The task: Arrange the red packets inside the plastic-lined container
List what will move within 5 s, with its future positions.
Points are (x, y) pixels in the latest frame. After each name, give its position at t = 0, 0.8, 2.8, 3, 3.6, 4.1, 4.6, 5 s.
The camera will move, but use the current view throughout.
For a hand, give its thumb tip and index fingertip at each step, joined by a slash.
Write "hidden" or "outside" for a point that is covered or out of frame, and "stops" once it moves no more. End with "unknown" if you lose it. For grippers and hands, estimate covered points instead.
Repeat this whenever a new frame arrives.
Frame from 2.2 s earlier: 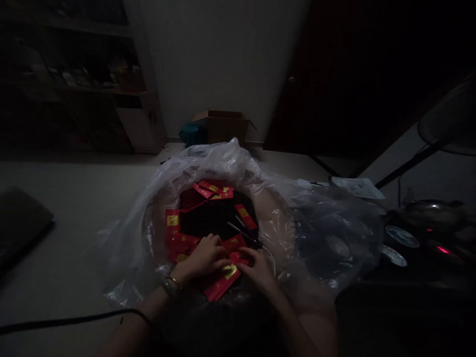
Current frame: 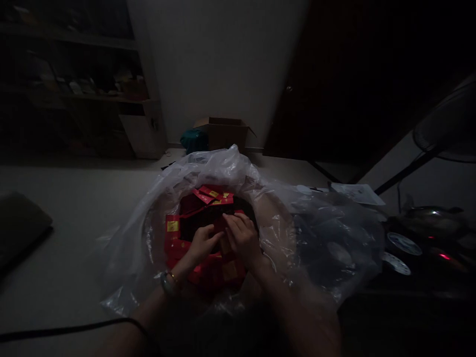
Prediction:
red packet with gold label: (222, 234) (222, 231) (224, 233) (222, 230) (212, 233) (210, 240) stops
left hand: (224, 233)/(225, 232) (215, 232)/(219, 230) (218, 241)/(219, 226) (215, 238)/(215, 224) (214, 236)/(212, 227) (211, 222)/(211, 225) stops
right hand: (227, 227)/(220, 214) (230, 221)/(231, 222) (233, 214)/(222, 228) (234, 211)/(221, 225) (218, 230)/(215, 223) (215, 231)/(218, 226) (213, 227)/(217, 234) (212, 227)/(212, 230)

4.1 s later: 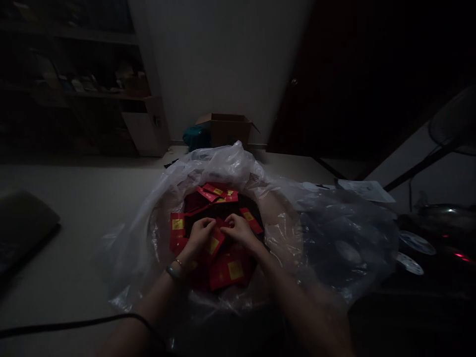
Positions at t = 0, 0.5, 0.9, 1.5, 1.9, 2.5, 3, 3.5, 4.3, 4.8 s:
red packet with gold label: (216, 239) (219, 237) (218, 237) (221, 227) (220, 229) (212, 225) (212, 225) (211, 223) (210, 239) (214, 234)
left hand: (217, 221)/(217, 224) (217, 221)/(219, 223) (215, 220)/(218, 223) (217, 236)/(218, 219) (215, 237)/(217, 223) (213, 232)/(211, 220) (217, 231)/(210, 218) (220, 229)/(209, 208) (215, 220)/(211, 229) (215, 222)/(217, 224)
right hand: (221, 230)/(224, 224) (219, 226)/(223, 233) (218, 226)/(219, 229) (224, 220)/(223, 226) (225, 216)/(224, 229) (226, 220)/(222, 205) (224, 221)/(220, 213) (228, 217)/(225, 211) (226, 209)/(223, 203) (223, 207)/(220, 201)

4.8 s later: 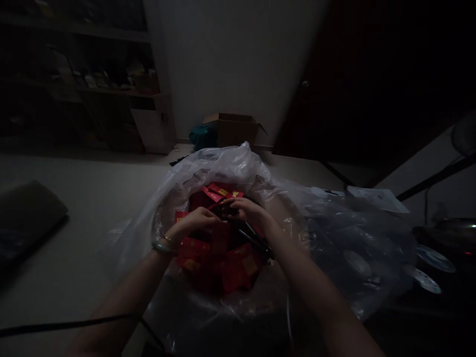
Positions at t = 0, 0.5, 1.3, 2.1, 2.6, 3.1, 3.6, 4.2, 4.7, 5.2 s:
red packet with gold label: (219, 235) (224, 225) stops
left hand: (220, 223)/(222, 225) (228, 216)/(229, 217) (226, 215)/(228, 208) (220, 211)/(224, 207) (218, 214)/(227, 208) (218, 214)/(226, 207) (224, 209)/(226, 203) (226, 209)/(223, 202) (223, 208)/(222, 202) (222, 209)/(220, 203)
right hand: (229, 209)/(226, 202) (232, 203)/(230, 200) (231, 218)/(228, 222) (226, 217)/(221, 215) (233, 220)/(226, 212) unknown

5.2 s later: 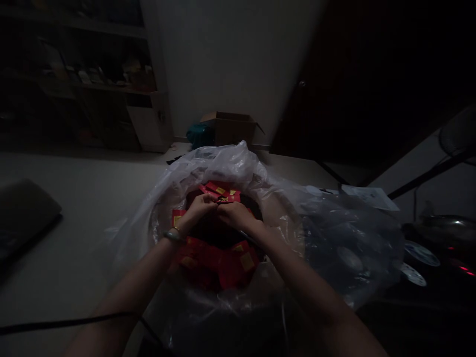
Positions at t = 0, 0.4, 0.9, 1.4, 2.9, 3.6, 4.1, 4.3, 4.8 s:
red packet with gold label: (219, 224) (216, 225) (214, 225) (217, 232) (220, 236) (218, 231) (213, 233) (214, 233) (213, 241)
black clamp heat sealer with white cord: (252, 240) (252, 240) (252, 240) hidden hidden hidden (248, 237) (250, 231) (235, 219)
left hand: (218, 207)/(217, 201) (222, 213)/(222, 208) (218, 212)/(213, 212) (219, 216)/(216, 214) (223, 221)/(222, 220) (224, 226)/(224, 223) (225, 225)/(224, 227) (224, 225)/(224, 227) (226, 230)/(226, 231)
right hand: (219, 214)/(217, 215) (222, 210)/(216, 210) (222, 210)/(220, 201) (220, 212)/(224, 215) (226, 218)/(225, 219) (223, 217)/(223, 219) (241, 238)/(245, 226) (243, 233)/(244, 226) (224, 224)/(220, 222)

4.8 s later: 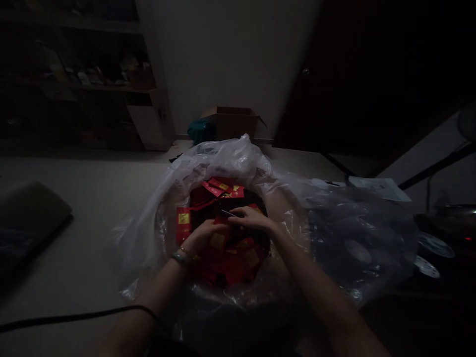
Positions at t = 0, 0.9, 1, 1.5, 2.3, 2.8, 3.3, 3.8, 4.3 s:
red packet with gold label: (218, 237) (215, 243) (214, 244) (212, 246) (230, 262) (240, 271) (238, 272) (248, 266) (241, 263)
black clamp heat sealer with white cord: (239, 215) (235, 216) (235, 216) (247, 221) (250, 231) stops
left hand: (230, 226)/(230, 227) (226, 223)/(225, 225) (226, 224)/(225, 225) (229, 225)/(225, 228) (231, 264)/(235, 250) (238, 278)/(246, 270) (242, 276)/(250, 268) (247, 278)/(251, 268) (239, 284)/(241, 281)
right hand: (228, 220)/(225, 218) (226, 221)/(225, 224) (227, 220)/(224, 223) (239, 223)/(242, 218) (242, 250)/(240, 236) (259, 281)/(244, 271) (248, 273)/(248, 270) (253, 271)/(239, 263) (242, 258)/(231, 252)

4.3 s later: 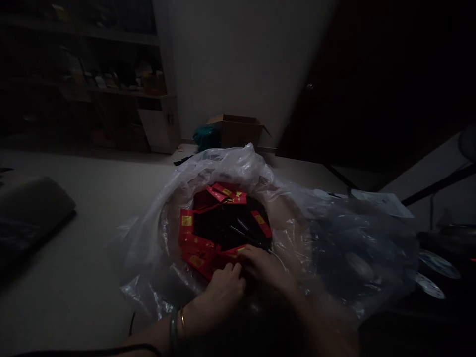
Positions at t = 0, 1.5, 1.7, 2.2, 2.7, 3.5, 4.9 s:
red packet with gold label: hidden (223, 249) (223, 250) (223, 249) (220, 252) (216, 250) (231, 237)
left hand: (239, 289)/(241, 286) (219, 238)/(217, 242) (218, 235)/(218, 240) (207, 243)/(213, 241) (208, 255)/(214, 249) (201, 237)/(207, 234) (226, 237)/(230, 237)
right hand: (243, 262)/(232, 256) (237, 250)/(235, 250) (236, 248)/(236, 248) (236, 247)/(236, 248) (231, 249)/(231, 249) (231, 254)/(231, 254) (240, 226)/(242, 228)

